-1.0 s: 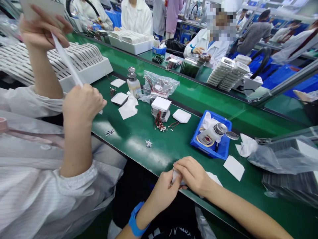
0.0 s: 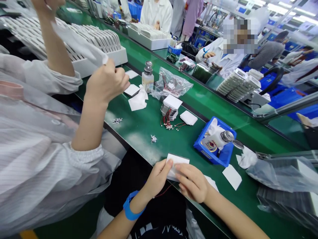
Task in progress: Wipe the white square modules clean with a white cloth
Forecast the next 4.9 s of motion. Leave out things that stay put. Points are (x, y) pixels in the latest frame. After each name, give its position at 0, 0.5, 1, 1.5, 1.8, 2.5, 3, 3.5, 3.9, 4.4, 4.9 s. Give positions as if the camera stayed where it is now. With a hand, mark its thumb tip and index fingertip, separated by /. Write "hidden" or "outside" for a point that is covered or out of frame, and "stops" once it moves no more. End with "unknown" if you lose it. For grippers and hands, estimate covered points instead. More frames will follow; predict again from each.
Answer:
white square module with wires: (177, 166) (182, 178) (180, 177) (180, 175) (182, 177) (179, 174) (180, 177) (180, 176) (180, 174) (182, 175) (187, 177)
left hand: (174, 159)/(174, 171) (182, 175)/(180, 187) (182, 178)/(183, 187) (180, 175)/(181, 187) (181, 174)/(181, 186) (180, 175)/(180, 185) (180, 175)/(180, 186) (180, 175)/(181, 184) (181, 174)/(182, 184) (181, 176)/(188, 179) (183, 178)/(191, 173)
right hand: (185, 186)/(177, 177) (185, 173)/(178, 167) (185, 176)/(180, 172) (184, 172)/(178, 169) (184, 170)/(178, 167) (184, 171)/(177, 168) (183, 170)/(177, 167) (183, 169)/(177, 167) (184, 169)/(178, 167) (187, 174)/(186, 174) (190, 177)/(190, 179)

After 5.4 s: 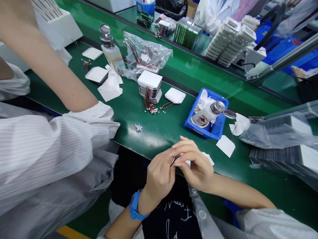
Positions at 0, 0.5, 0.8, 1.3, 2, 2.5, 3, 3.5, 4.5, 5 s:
white square module with wires: (175, 160) (178, 159) (176, 158) (176, 157) (170, 156) (159, 153) (108, 174) (121, 179) (148, 167) (142, 175)
left hand: (172, 161)/(180, 152) (175, 165)/(183, 154) (173, 163)/(181, 154) (172, 163)/(180, 153) (168, 159)/(177, 150) (152, 152)/(158, 159) (95, 175)/(109, 174) (108, 176)/(124, 179) (143, 161)/(150, 170) (136, 169)/(144, 175)
right hand: (178, 161)/(176, 164) (182, 162)/(178, 163) (178, 165)/(176, 161) (174, 162)/(175, 162) (177, 148)/(177, 151) (181, 133)/(180, 136) (176, 130)/(177, 134) (136, 127)/(139, 128) (178, 143)/(183, 144) (135, 127)/(138, 129)

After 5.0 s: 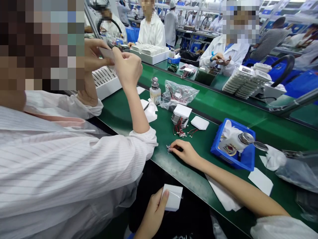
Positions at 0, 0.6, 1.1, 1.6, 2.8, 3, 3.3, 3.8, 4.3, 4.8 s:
white square module with wires: (172, 198) (172, 195) (170, 193) (175, 187) (182, 183) stops
left hand: (168, 189)/(173, 198) (169, 188)/(173, 198) (167, 186)/(172, 195) (170, 178)/(170, 177) (181, 174)/(170, 163) stops
right hand: (169, 148)/(170, 150) (170, 161)/(165, 151) (177, 156)/(171, 152) (206, 173)/(206, 174) (195, 176)/(195, 179) (194, 176)/(194, 179) (194, 174)/(195, 179) (193, 172)/(195, 176) (194, 172)/(195, 176) (194, 169)/(197, 172)

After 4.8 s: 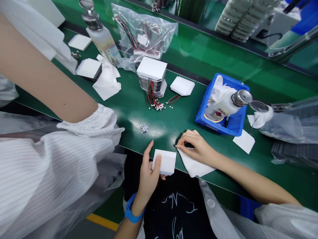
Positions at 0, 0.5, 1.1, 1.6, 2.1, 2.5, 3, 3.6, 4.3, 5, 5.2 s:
white square module with wires: (164, 162) (174, 167) (173, 166) (174, 167) (173, 168) (173, 169) (173, 169) (174, 167) (172, 169) stops
left hand: (161, 155)/(151, 142) (171, 159)/(160, 144) (171, 159)/(160, 144) (171, 159)/(160, 144) (171, 159)/(160, 144) (171, 159)/(161, 144) (171, 160)/(160, 144) (171, 160)/(159, 143) (170, 162)/(159, 143) stops
right hand: (176, 146)/(180, 148) (170, 152)/(173, 154) (166, 150)/(168, 152) (167, 149)/(169, 151) (168, 152)/(171, 155) (166, 155)/(169, 157) (166, 153)/(168, 155) (168, 150)/(170, 151) (175, 158)/(171, 158) (171, 154)/(170, 156) (170, 156)/(171, 157)

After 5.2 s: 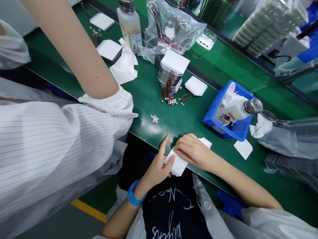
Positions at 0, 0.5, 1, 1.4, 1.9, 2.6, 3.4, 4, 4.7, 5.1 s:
white square module with wires: (176, 162) (176, 162) (175, 162) (175, 162) (181, 172) (177, 131) (199, 86) (196, 85) stops
thin white square panel: (243, 148) (243, 148) (243, 148) (243, 148) (243, 148) (243, 148) (243, 148) (244, 147) (202, 166) (186, 169)
white wiping cloth: (201, 146) (195, 151) (193, 147) (193, 143) (198, 141) stops
left hand: (175, 155)/(166, 136) (175, 155)/(165, 136) (174, 157)/(164, 138) (174, 155)/(163, 138) (183, 172)/(167, 143) (184, 134)/(177, 115) (203, 90)/(197, 75) (201, 146)/(197, 136) (206, 169)/(210, 183) (189, 168)/(192, 181)
right hand: (177, 149)/(177, 151) (180, 141)/(178, 142) (187, 134)/(182, 132) (193, 132)/(189, 129) (176, 162)/(175, 147) (182, 194)/(182, 187) (176, 200)/(183, 187) (239, 151)/(241, 143) (205, 152)/(195, 144) (185, 157)/(178, 151)

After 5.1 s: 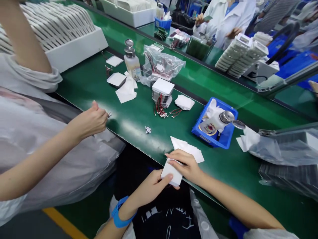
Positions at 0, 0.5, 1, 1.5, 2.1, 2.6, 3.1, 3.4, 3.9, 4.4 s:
left hand: (175, 173)/(178, 187) (176, 175)/(183, 186) (177, 175)/(184, 182) (177, 174)/(184, 180) (177, 174)/(185, 180) (176, 174)/(185, 182) (177, 177)/(169, 191) (174, 173)/(174, 185) (176, 173)/(181, 175) (166, 165)/(170, 176)
right hand: (170, 162)/(164, 156) (171, 162)/(167, 158) (171, 162)/(168, 160) (172, 161)/(170, 159) (173, 162)/(170, 160) (173, 161)/(169, 158) (173, 163)/(171, 165) (177, 169)/(172, 173) (176, 170)/(173, 169) (179, 191)/(169, 189)

